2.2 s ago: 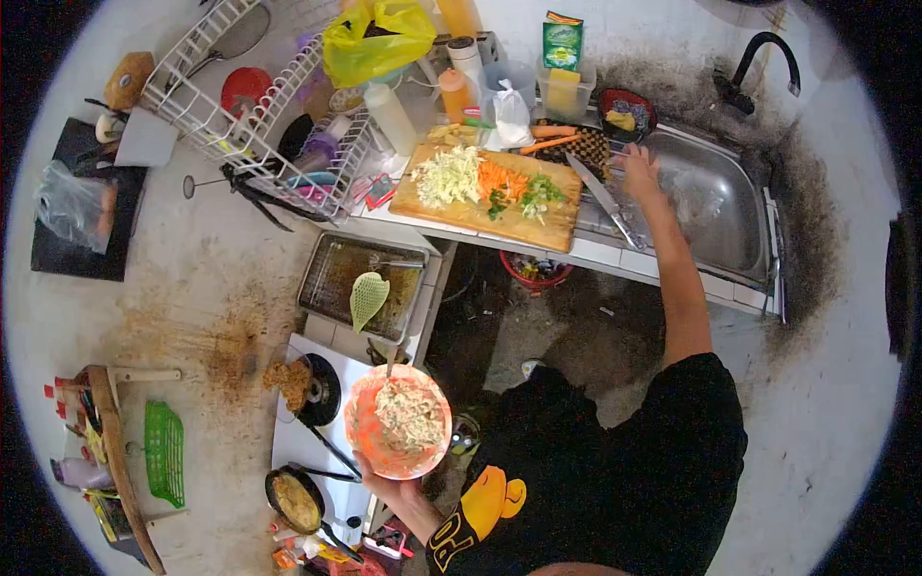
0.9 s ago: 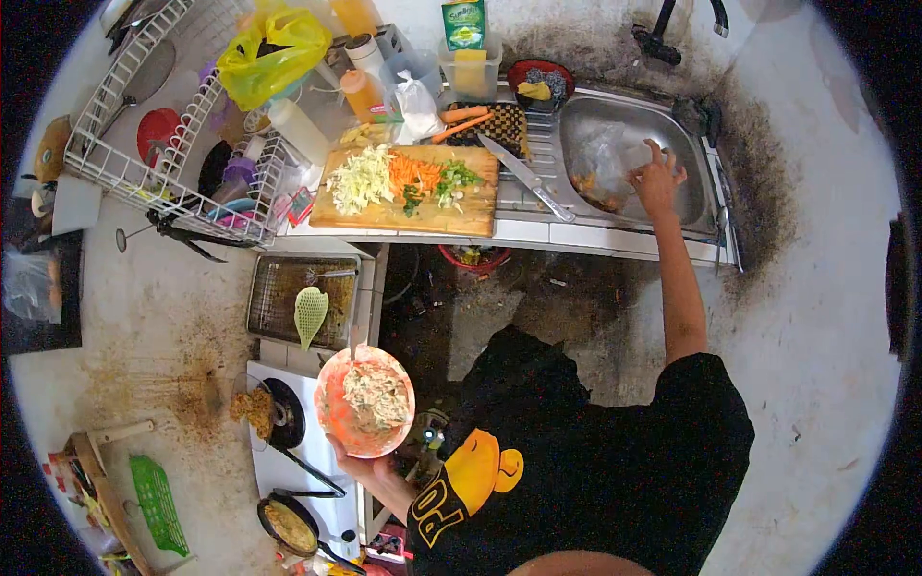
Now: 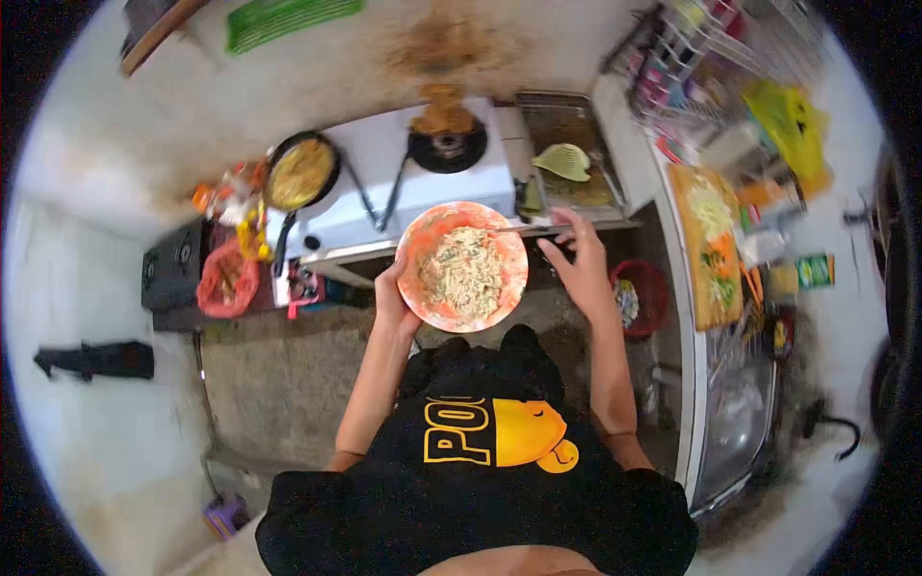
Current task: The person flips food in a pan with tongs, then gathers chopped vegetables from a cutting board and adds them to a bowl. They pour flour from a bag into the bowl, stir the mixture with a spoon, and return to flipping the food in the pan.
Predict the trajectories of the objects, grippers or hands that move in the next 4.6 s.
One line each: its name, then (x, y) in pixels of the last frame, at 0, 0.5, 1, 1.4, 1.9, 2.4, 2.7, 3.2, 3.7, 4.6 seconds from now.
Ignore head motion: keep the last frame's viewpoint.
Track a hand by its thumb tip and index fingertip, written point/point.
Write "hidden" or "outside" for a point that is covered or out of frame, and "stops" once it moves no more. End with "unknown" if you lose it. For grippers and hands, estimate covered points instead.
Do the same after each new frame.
orange bowl of batter: (461, 266) (460, 268) (448, 269) (439, 252) (426, 250) (439, 245) (443, 236) (529, 211) (641, 208) (753, 285)
metal spoon: (519, 229) (478, 222) (479, 275) (462, 268) (389, 228) (420, 220) (472, 209) (606, 167) (741, 185) (777, 283)
left hand: (399, 248)/(428, 240) (407, 263)/(422, 248) (396, 266)/(413, 248) (402, 263)/(400, 250) (383, 260)/(388, 243) (390, 247)/(404, 230) (393, 237)/(412, 222) (489, 202)/(505, 206) (618, 187)/(610, 189) (619, 187)/(621, 194)
right hand: (545, 245)/(557, 214) (495, 226)/(490, 220) (505, 249)/(500, 243) (476, 271)/(479, 277) (459, 204)/(470, 209) (454, 242)/(469, 239) (521, 203)/(532, 205) (571, 239)/(559, 227) (657, 246)/(646, 233) (744, 309)/(740, 307)

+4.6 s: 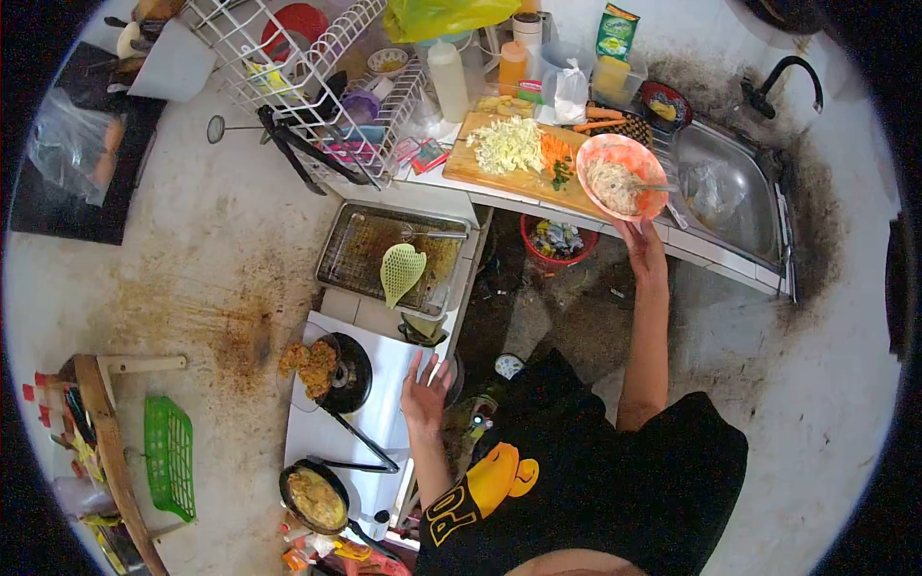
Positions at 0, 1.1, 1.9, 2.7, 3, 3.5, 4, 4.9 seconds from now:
orange bowl of batter: (622, 177) (618, 196) stops
metal spoon: (651, 187) (562, 369) hidden hidden hidden hidden hidden hidden
black tongs: (362, 451) (362, 451) (362, 451) (351, 456) (362, 453) (345, 529) (341, 520) (326, 509)
left hand: (408, 371)/(420, 353) (449, 489)/(433, 467) (430, 568)/(422, 552) (373, 549)/(378, 540) (373, 545)/(382, 542) (369, 548)/(377, 550) stops
right hand: (645, 216)/(637, 206) (430, 451)/(408, 461) (466, 510)/(473, 509) (361, 478)/(345, 451) (376, 478)/(361, 453) (335, 544)/(346, 543) (329, 530)/(339, 533) (343, 528)/(332, 518)

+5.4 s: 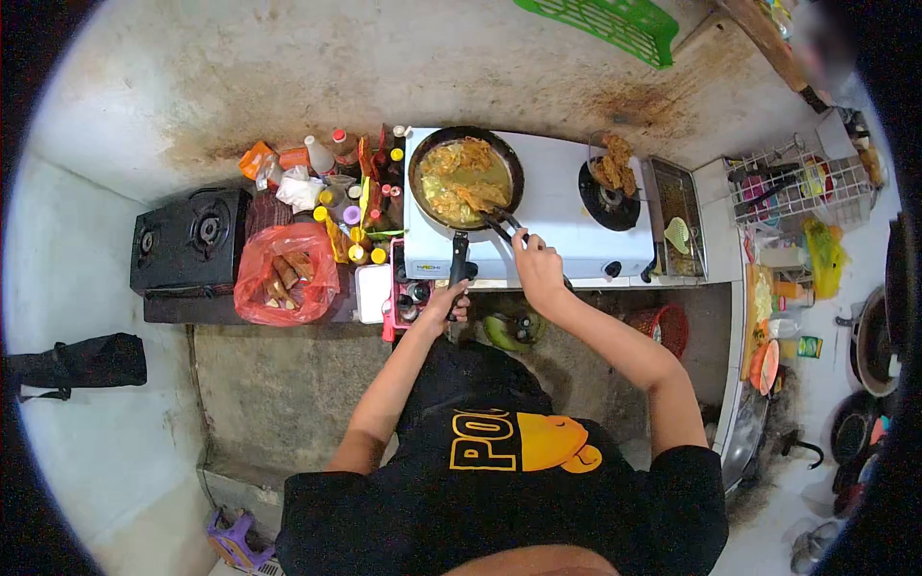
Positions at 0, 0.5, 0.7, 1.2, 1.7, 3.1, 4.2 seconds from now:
black tongs: (509, 229) (520, 218) (540, 229) (525, 247) (551, 230) (484, 180) (476, 184)
golden vegetable fritter: (481, 194) (489, 171) (495, 169) (490, 189) (482, 198) hidden hidden
golden vegetable fritter: (460, 156) (457, 158) (458, 156) (463, 155) (461, 156) (469, 159) (464, 175)
right hand: (533, 257)/(529, 233) (533, 248)/(542, 225) (538, 234)/(547, 222) (521, 241)/(521, 252) (545, 223)/(560, 243) (490, 203)/(515, 193) (490, 205)/(507, 190)

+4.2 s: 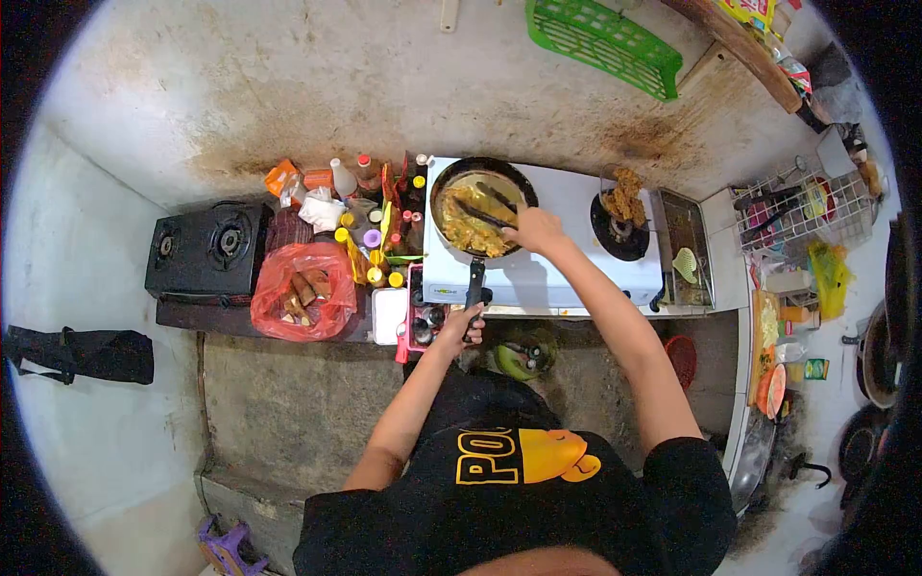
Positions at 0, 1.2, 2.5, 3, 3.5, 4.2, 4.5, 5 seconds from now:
black tongs: (496, 210) (523, 238) (503, 259) (515, 254) (518, 271) (507, 253) (511, 259) (530, 248)
right hand: (507, 231)/(523, 218) (546, 252)/(547, 240) (507, 283)/(529, 269) (520, 265)/(534, 271) (514, 260)/(517, 274) (535, 279)/(537, 263) (530, 274)/(524, 254) (547, 266)/(552, 239)

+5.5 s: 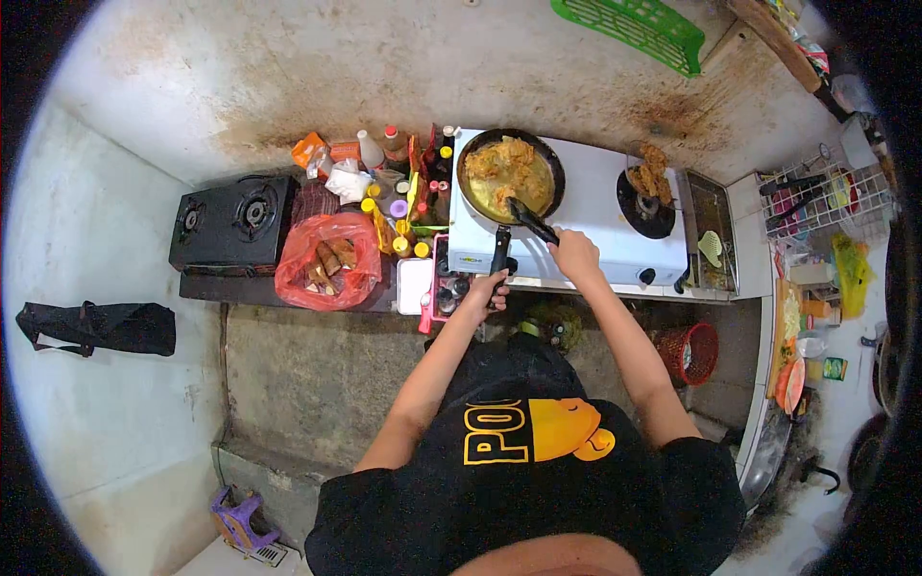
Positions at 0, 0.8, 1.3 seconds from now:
black tongs: (537, 226) (534, 222) (578, 227)
right hand: (549, 245)/(558, 238) (542, 236)/(554, 245) (578, 216)/(582, 233)

